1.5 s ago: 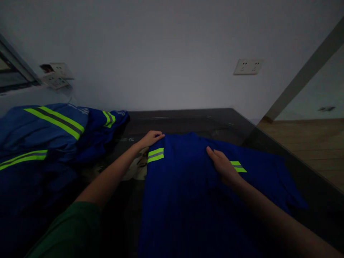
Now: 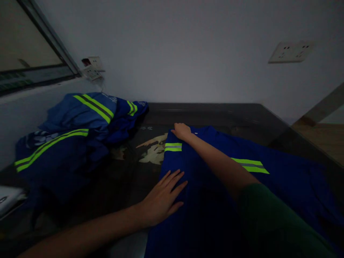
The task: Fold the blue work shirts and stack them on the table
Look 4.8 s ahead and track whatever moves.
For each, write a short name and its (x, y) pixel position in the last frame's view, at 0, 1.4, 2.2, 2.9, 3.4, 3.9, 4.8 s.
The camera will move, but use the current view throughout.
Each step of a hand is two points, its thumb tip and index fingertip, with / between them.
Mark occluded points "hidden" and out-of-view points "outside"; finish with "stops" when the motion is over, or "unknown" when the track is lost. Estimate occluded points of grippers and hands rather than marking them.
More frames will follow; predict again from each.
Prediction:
blue work shirt with neon reflective stripes: (209, 192) (201, 191) (206, 208) (205, 208) (203, 207) stops
left hand: (181, 206)/(189, 185) (178, 139)/(176, 132) (187, 165)/(191, 160) (194, 191)/(195, 183) (196, 182)/(194, 185) (195, 182)/(193, 181) (196, 186)/(197, 183)
right hand: (172, 132)/(174, 129) (199, 149)/(199, 142) (201, 189)/(194, 181) (197, 184)/(196, 183) (201, 194)/(197, 189) (198, 195)/(197, 187) (200, 201)/(194, 198)

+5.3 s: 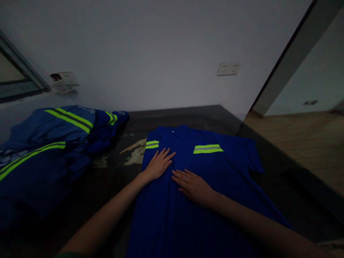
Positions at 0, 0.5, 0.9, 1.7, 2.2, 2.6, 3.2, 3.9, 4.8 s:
blue work shirt with neon reflective stripes: (180, 183) (178, 177) (178, 177) (178, 177) (181, 183) (180, 178) (197, 193) (177, 199) (176, 193)
left hand: (171, 160)/(175, 152) (168, 138)/(166, 132) unknown
right hand: (179, 188)/(170, 179) (179, 189)/(171, 178) (177, 176)/(170, 168) (172, 166)/(166, 160) outside outside outside outside outside

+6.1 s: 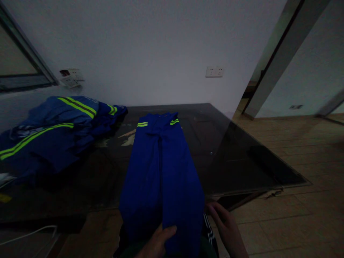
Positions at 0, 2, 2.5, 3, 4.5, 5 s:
blue work shirt with neon reflective stripes: (161, 161) (160, 160) (160, 156) (157, 153) (164, 153) (163, 153)
left hand: (174, 226)/(183, 218) (151, 130)/(152, 129) (153, 120)/(151, 121) (144, 128)/(142, 125) (162, 151)/(172, 148) (164, 149)/(172, 150)
right hand: (208, 206)/(203, 209) (186, 215)/(178, 209) (171, 173)/(172, 174) (165, 173)/(161, 170) (175, 112)/(173, 114) (170, 115)/(172, 116)

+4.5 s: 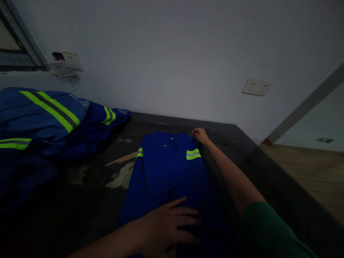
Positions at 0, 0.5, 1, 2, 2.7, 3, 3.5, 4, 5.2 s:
blue work shirt with neon reflective stripes: (169, 197) (169, 197) (170, 207) outside (172, 244) (173, 245) (172, 242) (173, 251) outside
left hand: (178, 250)/(201, 245) (183, 243)/(201, 252) (180, 240)/(201, 243) (154, 184)/(166, 177) (164, 189)/(172, 186) (175, 199)/(179, 193) (167, 212)/(176, 206) unknown
right hand: (194, 134)/(190, 135) (187, 137)/(189, 139) (190, 156)/(192, 149) outside (185, 197)/(180, 198) (186, 196)/(181, 194) (180, 196)/(176, 187) (179, 193)/(176, 188) (175, 188)/(176, 183)

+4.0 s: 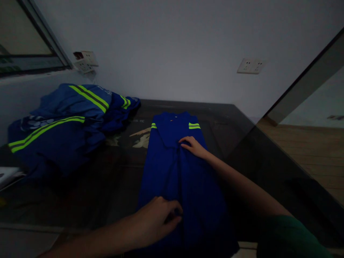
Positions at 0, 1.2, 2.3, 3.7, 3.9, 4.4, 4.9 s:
blue work shirt with neon reflective stripes: (177, 165) (179, 178) (178, 173) (178, 175) (178, 174) (178, 171) (179, 170)
left hand: (179, 220)/(184, 220) outside (171, 149)/(176, 145) (181, 147)/(181, 144) (181, 146)/(181, 142) (177, 154)/(178, 153) (184, 252)/(189, 227)
right hand: (181, 146)/(179, 144) (178, 145)/(179, 143) (183, 146)/(179, 143) (195, 160)/(195, 152) (192, 150)/(190, 146) (183, 146)/(181, 146) (184, 147)/(180, 146)

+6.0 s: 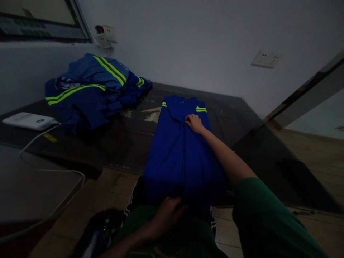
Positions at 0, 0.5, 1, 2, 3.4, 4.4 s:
left hand: (185, 207)/(185, 208) (182, 196)/(180, 209) (187, 204)/(184, 215) (191, 120)/(190, 121) (191, 131)/(190, 123) (149, 196)/(149, 199)
right hand: (186, 121)/(185, 120) (181, 124)/(184, 119) (173, 124)/(178, 118) (193, 122)/(194, 118) (193, 120)/(193, 115) (241, 226)/(228, 224)

